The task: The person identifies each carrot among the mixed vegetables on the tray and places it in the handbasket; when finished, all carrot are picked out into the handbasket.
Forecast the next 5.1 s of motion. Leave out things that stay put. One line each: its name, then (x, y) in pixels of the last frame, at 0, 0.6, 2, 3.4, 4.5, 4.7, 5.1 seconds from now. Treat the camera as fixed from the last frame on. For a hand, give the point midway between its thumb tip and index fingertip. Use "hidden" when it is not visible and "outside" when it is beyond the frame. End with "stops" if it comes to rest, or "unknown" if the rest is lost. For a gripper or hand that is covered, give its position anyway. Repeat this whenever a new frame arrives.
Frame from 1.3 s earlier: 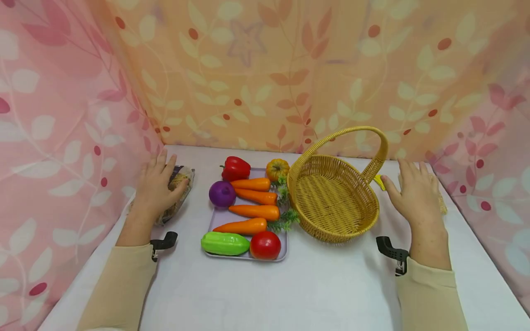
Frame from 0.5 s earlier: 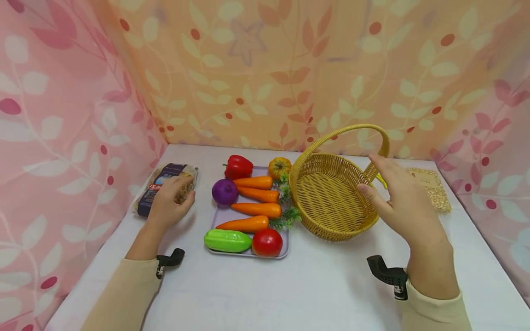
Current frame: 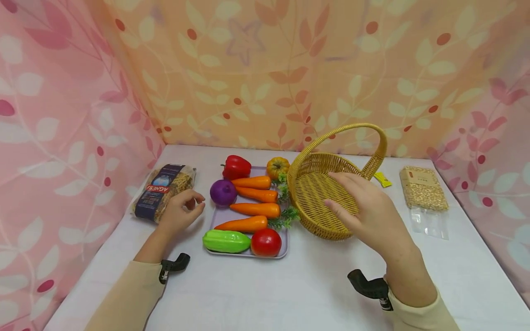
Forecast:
orange carrot with green top: (245, 224) (245, 224) (241, 225) (280, 190) (373, 161) (367, 161) (337, 166)
left hand: (201, 204) (211, 212) stops
right hand: (327, 191) (278, 213) (254, 225) (306, 197) (399, 172) (390, 170) (355, 171)

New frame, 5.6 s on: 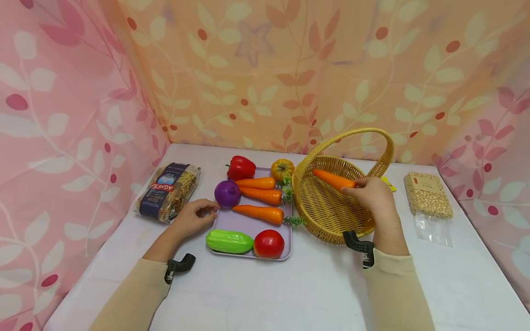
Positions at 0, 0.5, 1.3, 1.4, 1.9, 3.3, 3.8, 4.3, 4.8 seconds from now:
orange carrot with green top: (262, 213) (262, 213) (262, 213) (262, 213) (262, 213) (258, 217) (255, 211) (269, 196) (314, 178)
right hand: (348, 188) (342, 201) (346, 180) (348, 178) (331, 182) (273, 218) (271, 214) (287, 201) (334, 190)

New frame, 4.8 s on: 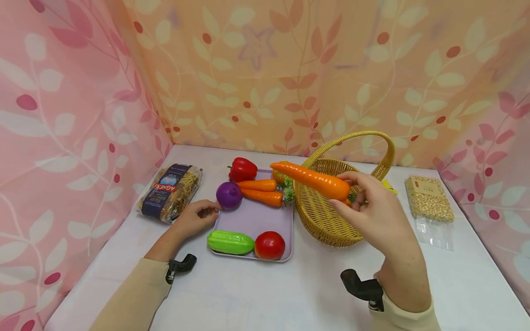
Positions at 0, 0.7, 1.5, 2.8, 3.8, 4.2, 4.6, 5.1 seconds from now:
orange carrot with green top: (316, 180) (377, 172) (356, 178) (335, 199) stops
right hand: (335, 191) (393, 185) (368, 188) (352, 196) (321, 185) (283, 203) (265, 213) (269, 205)

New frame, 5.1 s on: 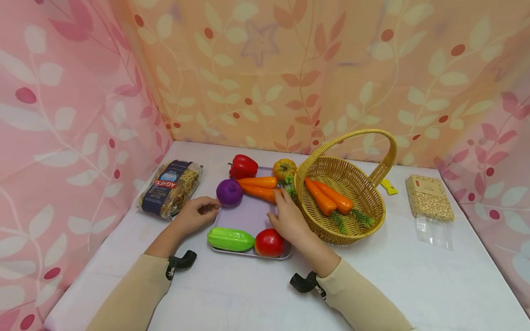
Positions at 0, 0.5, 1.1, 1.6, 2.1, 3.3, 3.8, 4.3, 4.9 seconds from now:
orange carrot with green top: (263, 193) (264, 202) (270, 205) (278, 190) (323, 177) (361, 182) (343, 188) (337, 191) (342, 190)
right hand: (270, 202) (280, 210) (280, 218) (293, 201) (343, 191) (377, 189) (354, 194) (351, 199) (363, 169)

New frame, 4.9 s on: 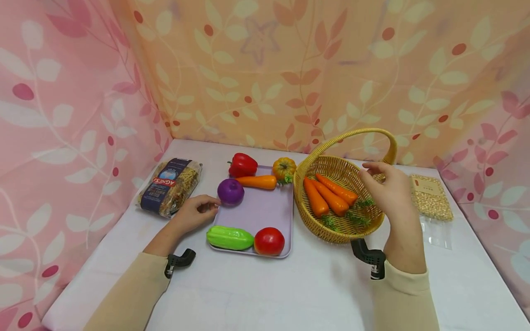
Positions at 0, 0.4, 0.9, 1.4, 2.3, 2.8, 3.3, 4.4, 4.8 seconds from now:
orange carrot with green top: (260, 182) (260, 182) (260, 182) (259, 181) (260, 192) (261, 192) (266, 179) (366, 183) (360, 181)
right hand: (363, 168) (352, 170) (290, 184) (263, 185) (272, 199) (267, 206) (275, 192) (388, 197) (375, 187)

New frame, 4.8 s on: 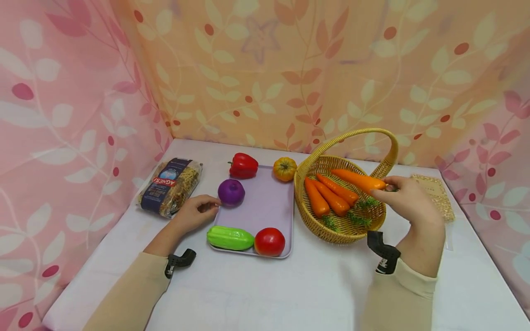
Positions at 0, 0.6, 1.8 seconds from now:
orange carrot with green top: (361, 181) (345, 182) hidden
right hand: (376, 187) (355, 187) unknown

